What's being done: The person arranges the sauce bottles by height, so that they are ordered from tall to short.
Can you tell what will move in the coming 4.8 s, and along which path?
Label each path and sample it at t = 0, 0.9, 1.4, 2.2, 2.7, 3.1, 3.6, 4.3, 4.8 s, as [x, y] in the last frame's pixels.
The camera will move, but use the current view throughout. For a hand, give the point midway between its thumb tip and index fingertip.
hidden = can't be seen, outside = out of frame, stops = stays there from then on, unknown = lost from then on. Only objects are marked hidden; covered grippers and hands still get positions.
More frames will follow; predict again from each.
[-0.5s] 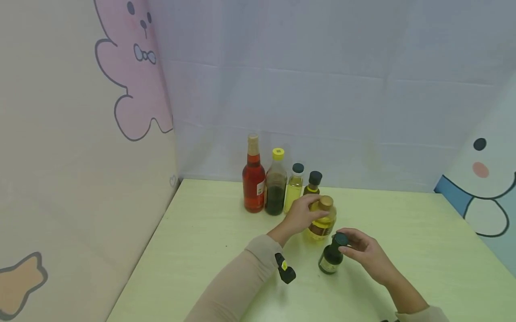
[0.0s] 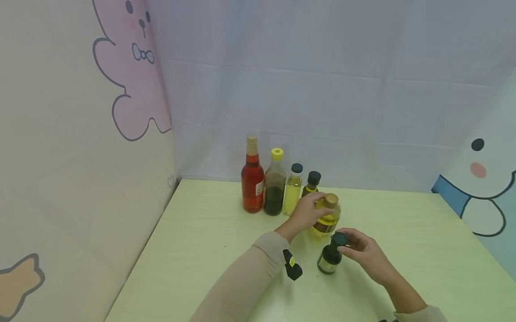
small dark bottle with dark green cap: [331, 255] [331, 255] [331, 255] [331, 255] [331, 255] [334, 252] [342, 245] [348, 233] [349, 224]
right hand: [337, 240] [337, 240] [337, 240] [335, 241] [336, 241] [340, 237] [348, 229] [355, 216] [356, 206]

